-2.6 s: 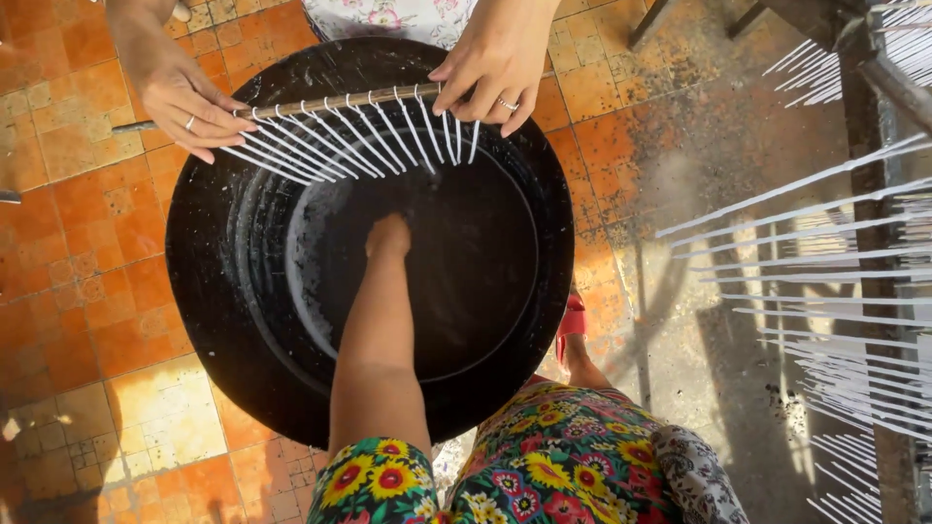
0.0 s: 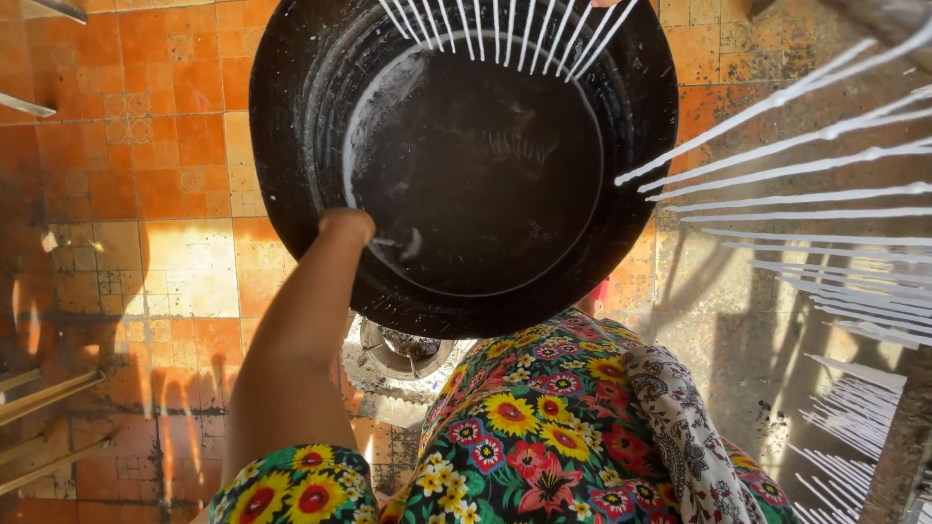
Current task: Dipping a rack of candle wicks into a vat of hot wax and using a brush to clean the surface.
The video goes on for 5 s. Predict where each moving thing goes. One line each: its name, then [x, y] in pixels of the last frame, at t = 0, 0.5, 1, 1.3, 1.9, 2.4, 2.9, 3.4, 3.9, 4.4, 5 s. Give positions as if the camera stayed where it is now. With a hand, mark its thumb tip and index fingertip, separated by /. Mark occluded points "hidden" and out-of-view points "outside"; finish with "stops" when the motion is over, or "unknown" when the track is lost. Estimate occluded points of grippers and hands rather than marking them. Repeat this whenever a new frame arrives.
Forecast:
wooden rod with white candle wicks: hidden hidden [538, 94] [478, 122] [513, 183] [501, 176] [476, 162] [470, 162] [468, 163] [469, 163] [475, 154]
wax-coated metal pasta spoon: [390, 242] [305, 155] [284, 235] [245, 332] [297, 428] [337, 415] [361, 397] [360, 395] [362, 395] [364, 395] [351, 409]
left hand: [357, 236]/[354, 234] [301, 214]/[304, 202] [326, 293]/[312, 267] [322, 364]/[307, 345] [367, 440]/[349, 429] [389, 430]/[378, 420] [401, 414]/[393, 406] [403, 412]/[398, 406] [407, 415]/[399, 407] [409, 413]/[401, 406] [403, 423]/[392, 417]

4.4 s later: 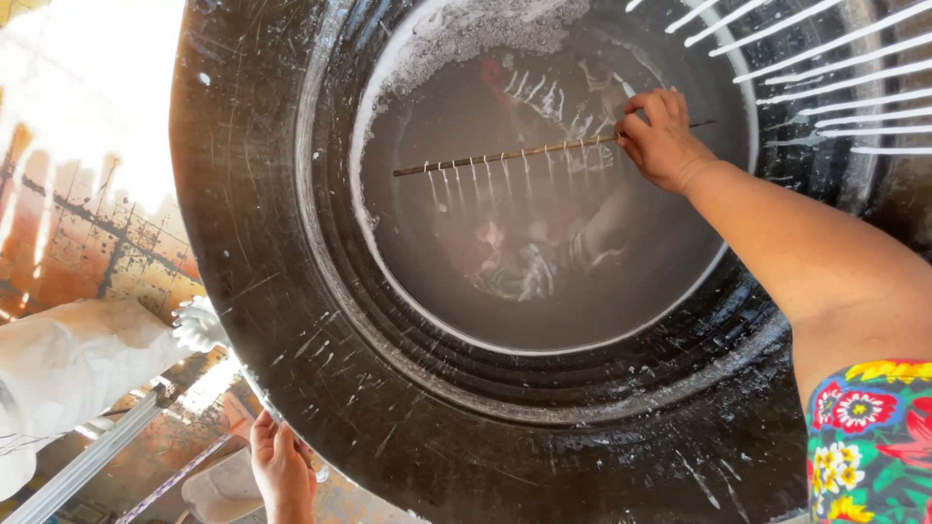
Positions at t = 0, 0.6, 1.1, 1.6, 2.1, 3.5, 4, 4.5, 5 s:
wooden rod with white candle wicks: [546, 159] [576, 179] [629, 213] [756, 450] outside hidden hidden hidden hidden
wax-coated metal pasta spoon: [242, 371] [207, 404] [68, 511] hidden hidden hidden hidden hidden hidden
left hand: [288, 424]/[283, 410] [268, 452]/[257, 438] outside outside unknown
right hand: [622, 137]/[621, 130] [672, 154]/[673, 150] [797, 211]/[798, 192] outside unknown

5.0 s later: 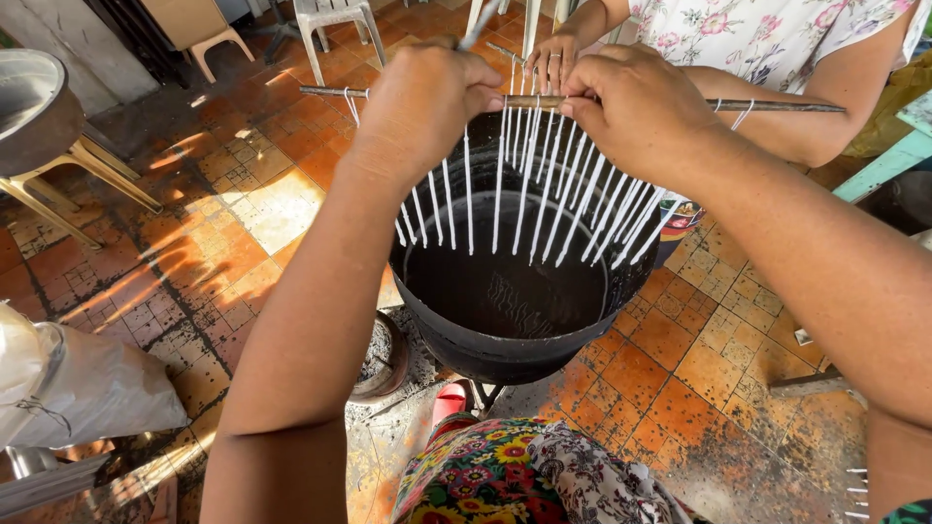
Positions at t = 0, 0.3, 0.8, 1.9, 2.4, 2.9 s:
wooden rod with white candle wicks: [553, 138] [556, 134] [558, 133] [556, 139] [531, 143] [513, 145]
wax-coated metal pasta spoon: [481, 22] [455, 18] [420, 22] [151, 121] [233, 388] [260, 443]
left hand: [500, 95]/[497, 86] [473, 92]/[474, 91] [446, 90]/[453, 90] [263, 169]/[256, 124] [269, 397]/[233, 400] [278, 450]/[272, 457]
right hand: [568, 105]/[578, 99] [575, 101]/[583, 96] [580, 101]/[588, 96] [595, 102]/[600, 101] unknown

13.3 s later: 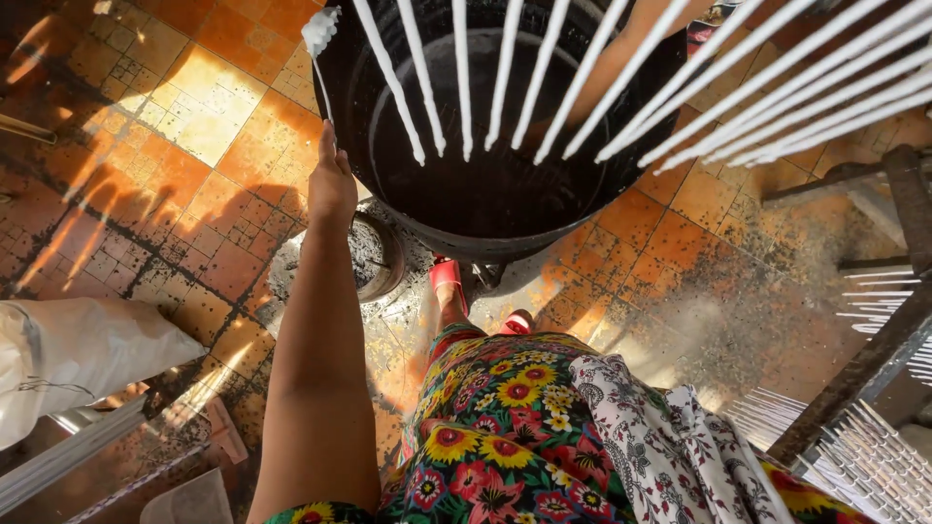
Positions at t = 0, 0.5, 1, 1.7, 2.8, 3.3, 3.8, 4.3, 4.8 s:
wooden rod with white candle wicks: hidden hidden [483, 21] [494, 149] [492, 149] [495, 129] [510, 86] [504, 45] [510, 38]
wax-coated metal pasta spoon: [323, 90] [279, 116] [278, 368] [304, 382] [263, 351] [236, 222] outside outside outside
left hand: [340, 154]/[325, 123] [296, 174]/[306, 149] [306, 373]/[307, 365] [324, 396]/[329, 390] [278, 370]/[278, 373] [269, 266]/[262, 258] [330, 67]/[331, 55] outside outside

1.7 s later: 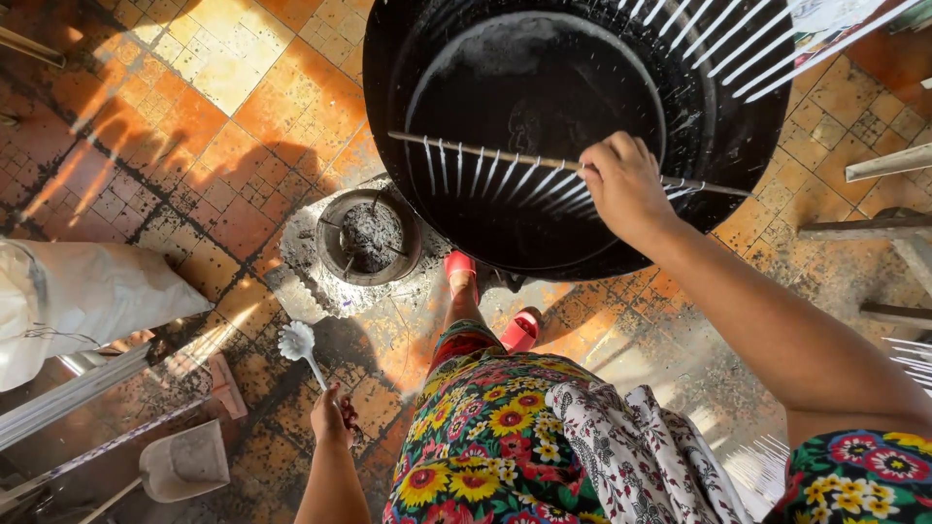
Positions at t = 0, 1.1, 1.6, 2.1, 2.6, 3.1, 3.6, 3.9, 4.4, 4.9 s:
wooden rod with white candle wicks: [553, 175] [537, 152] [552, 143] [600, 129] [619, 105] [633, 103] [635, 111] [586, 145] [544, 163] [529, 149]
wax-coated metal pasta spoon: [316, 373] [277, 335] [265, 213] outside outside outside outside [185, 43] [186, 196] [173, 173]
left hand: [335, 389]/[341, 383] [291, 358]/[290, 359] [297, 265]/[289, 253] [402, 85]/[405, 71] [414, 27]/[415, 1] [407, 23]/[410, 10] [397, 41]/[395, 5] [305, 148]/[294, 127] [257, 243]/[261, 239] [239, 216]/[240, 211]
right hand: [584, 174]/[585, 169] [555, 150]/[559, 148] [569, 147]/[570, 142] [625, 102]/[630, 103] [678, 69]/[694, 62] [699, 64]/[710, 44] [684, 67]/[694, 51] [622, 138]/[626, 133] [564, 156]/[561, 148] [551, 146]/[550, 143]

